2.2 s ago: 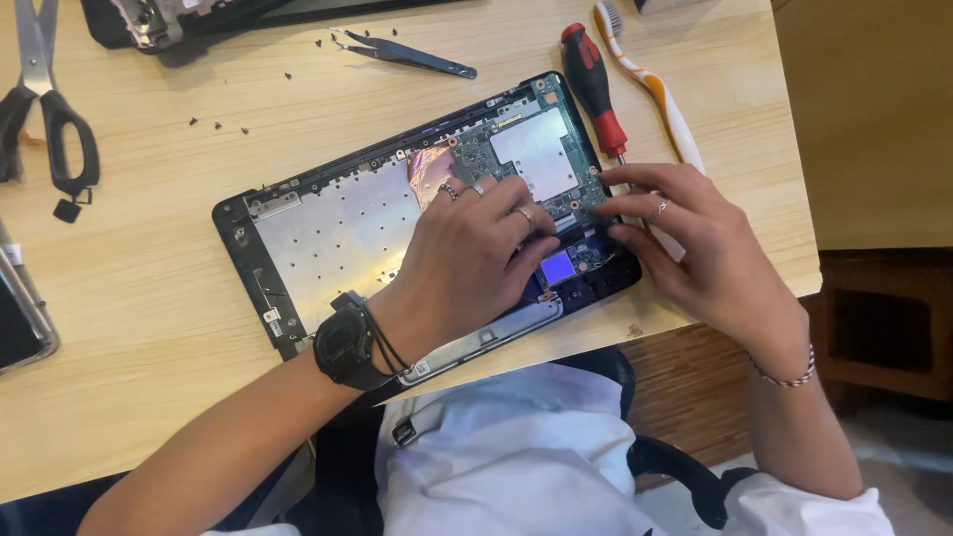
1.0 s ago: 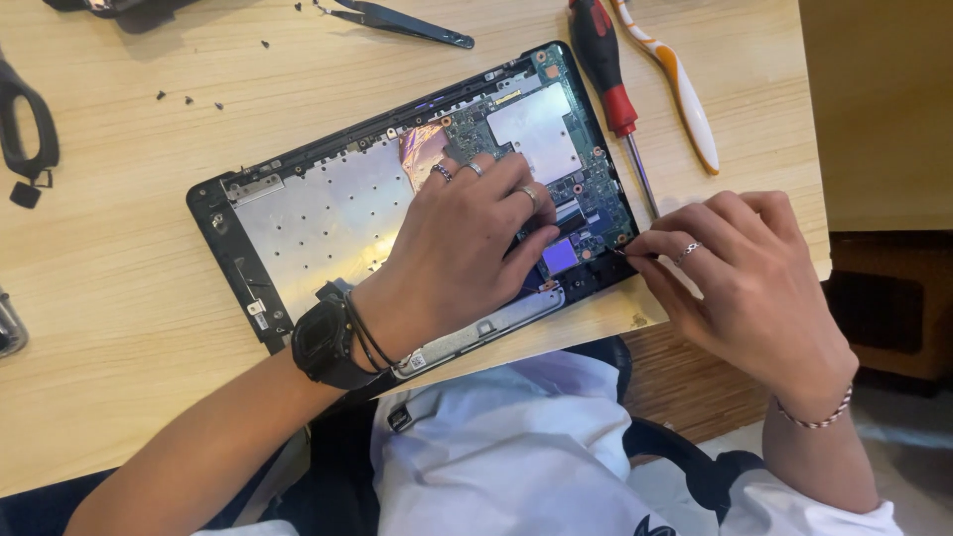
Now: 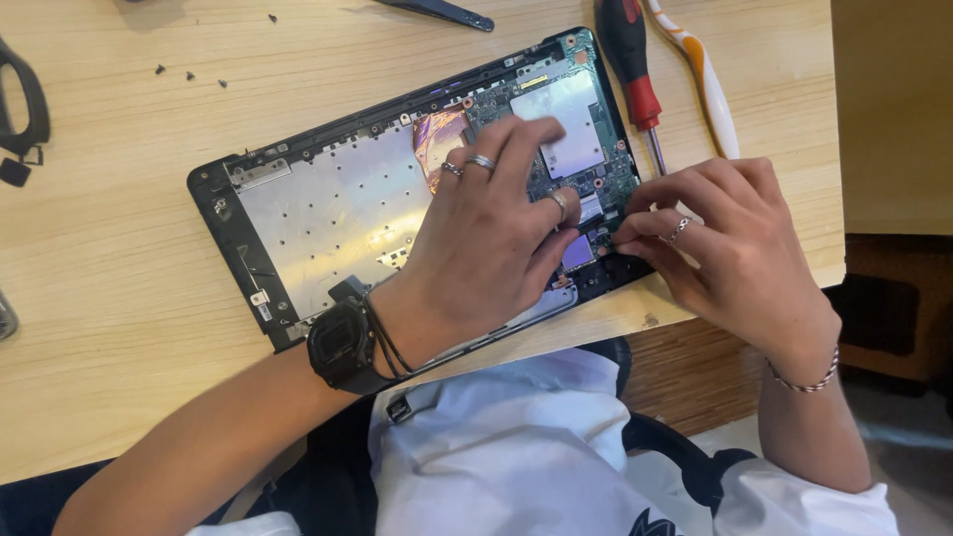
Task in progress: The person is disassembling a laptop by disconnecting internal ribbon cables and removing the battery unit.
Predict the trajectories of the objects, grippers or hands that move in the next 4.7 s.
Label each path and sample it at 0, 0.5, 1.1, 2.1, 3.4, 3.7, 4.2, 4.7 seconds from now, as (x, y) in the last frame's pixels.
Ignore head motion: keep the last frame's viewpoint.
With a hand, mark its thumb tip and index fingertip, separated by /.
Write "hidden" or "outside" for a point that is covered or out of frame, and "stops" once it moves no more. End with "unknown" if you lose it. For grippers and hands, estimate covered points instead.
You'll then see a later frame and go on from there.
thin black antenna cable: (612, 247) (618, 245) (627, 233) (638, 232) (629, 239) (651, 240) (625, 238) (630, 231)
left hand: (572, 229)/(558, 211) (579, 240)/(575, 231) (568, 222)/(556, 214) (568, 223)/(553, 217) (565, 220)/(555, 212) (566, 217)/(554, 212) (598, 257)/(605, 232) (629, 264)/(633, 233)
right hand: (624, 237)/(624, 231) (625, 227)/(631, 227) (626, 209)/(640, 206) (630, 240)/(642, 202) (636, 232)/(639, 224) (659, 239)/(666, 236) (617, 242)/(633, 238) (632, 237)/(633, 249)

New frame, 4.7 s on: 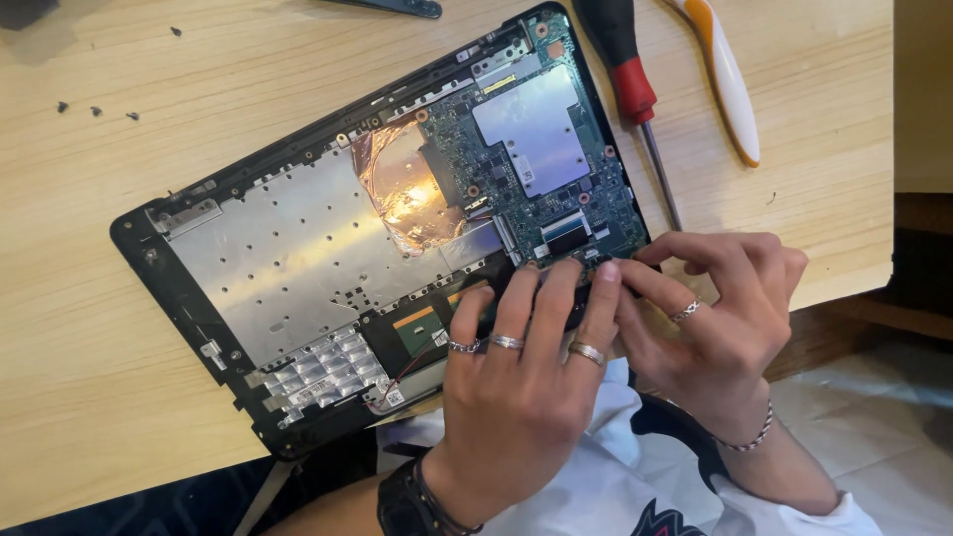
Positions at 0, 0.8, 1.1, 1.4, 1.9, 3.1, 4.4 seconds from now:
thin black antenna cable: (610, 261) (634, 256) (638, 258) (613, 270) (592, 260) (594, 249) (602, 258)
left hand: (604, 310)/(610, 271) (632, 306)/(636, 269) (628, 317)/(623, 269) (610, 341)/(610, 299) (569, 371)/(580, 339) (553, 346)/(568, 305) (560, 344)/(569, 305)
right hand: (617, 261)/(619, 276) (634, 269)/(628, 264) (638, 248)/(649, 237) (633, 262)/(625, 261) (613, 256)/(594, 255) (616, 262)/(604, 232) (631, 251)/(606, 250)

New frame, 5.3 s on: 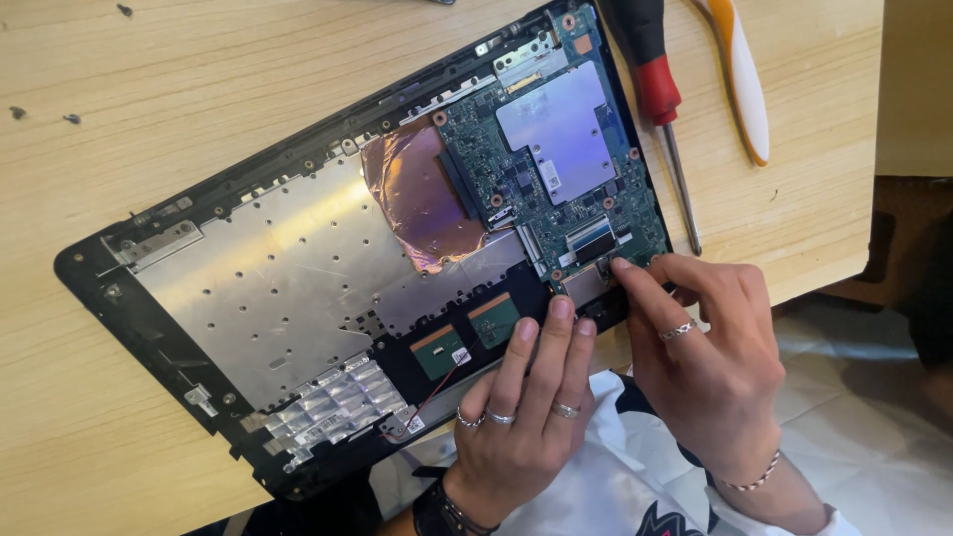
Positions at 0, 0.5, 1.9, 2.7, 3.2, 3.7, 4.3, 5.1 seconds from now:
right hand: (644, 283)/(620, 264) (645, 272)/(642, 263) (645, 274)/(630, 267) (628, 306)/(615, 261) (618, 310)/(613, 258) (632, 289)/(614, 253) (629, 273)/(632, 271) (645, 277)/(619, 265)

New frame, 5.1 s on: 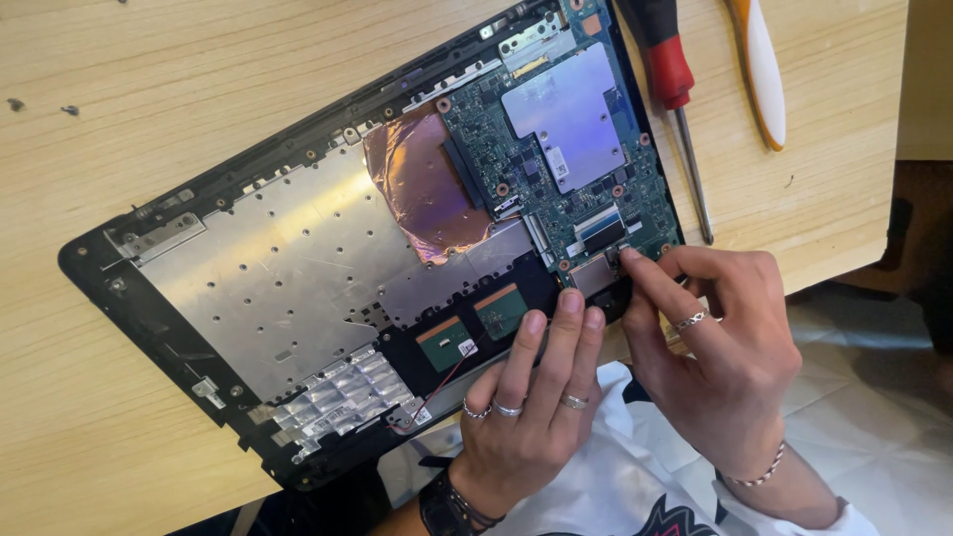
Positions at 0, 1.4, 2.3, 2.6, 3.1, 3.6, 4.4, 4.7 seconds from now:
right hand: (653, 268)/(626, 256) (649, 295)/(626, 251) (648, 286)/(633, 255) (647, 286)/(628, 254) (671, 294)/(631, 248) (675, 307)/(629, 253) (676, 311)/(641, 259) (669, 291)/(645, 252)

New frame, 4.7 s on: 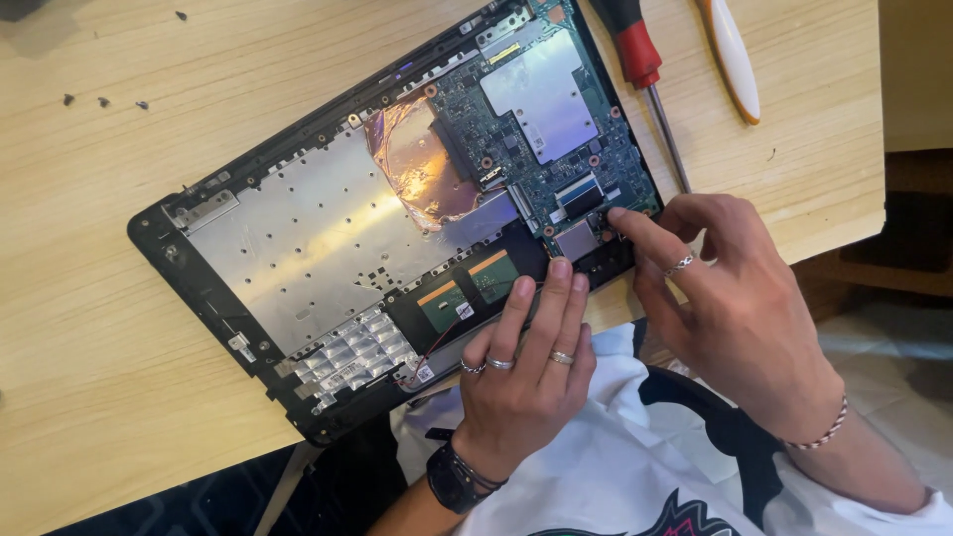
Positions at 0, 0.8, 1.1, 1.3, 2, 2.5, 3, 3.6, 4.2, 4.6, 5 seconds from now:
thin black antenna cable: (606, 225) (607, 224) (606, 228) (601, 225) (599, 222) (615, 231) (607, 214) (607, 216) (614, 213) stops
right hand: (650, 251)/(619, 212) (649, 245)/(619, 213) (627, 247)/(612, 201) (624, 250)/(607, 213) (625, 255)/(602, 213) (621, 251)/(622, 197) (607, 214)/(615, 196) (616, 217)/(619, 210) (633, 213)/(623, 200) (616, 202)/(625, 194) (622, 200)/(627, 204)

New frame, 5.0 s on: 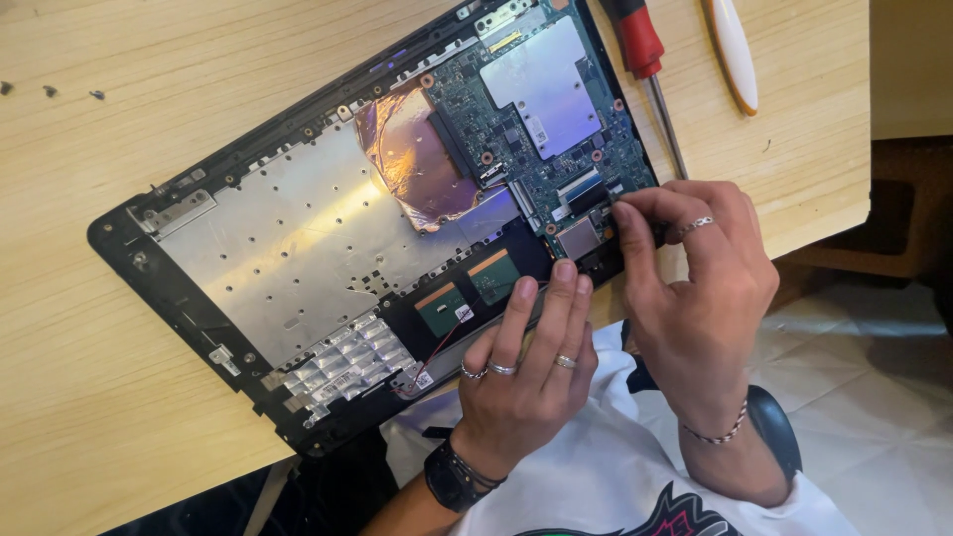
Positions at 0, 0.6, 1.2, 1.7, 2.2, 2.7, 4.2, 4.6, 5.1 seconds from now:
left hand: (583, 318)/(588, 278) (586, 324)/(600, 273) (597, 308)/(598, 256) (598, 314)/(597, 256) (603, 323)/(598, 259) (599, 321)/(596, 260) (600, 312)/(600, 261) (598, 327)/(601, 263) (604, 318)/(603, 264)
right hand: (625, 200)/(631, 204) (635, 213)/(634, 203) (614, 222)/(618, 213) (617, 218)/(616, 213) (621, 220)/(615, 216) (639, 211)/(620, 201) (658, 233)/(621, 212) (663, 211)/(620, 208) (641, 200)/(620, 197)

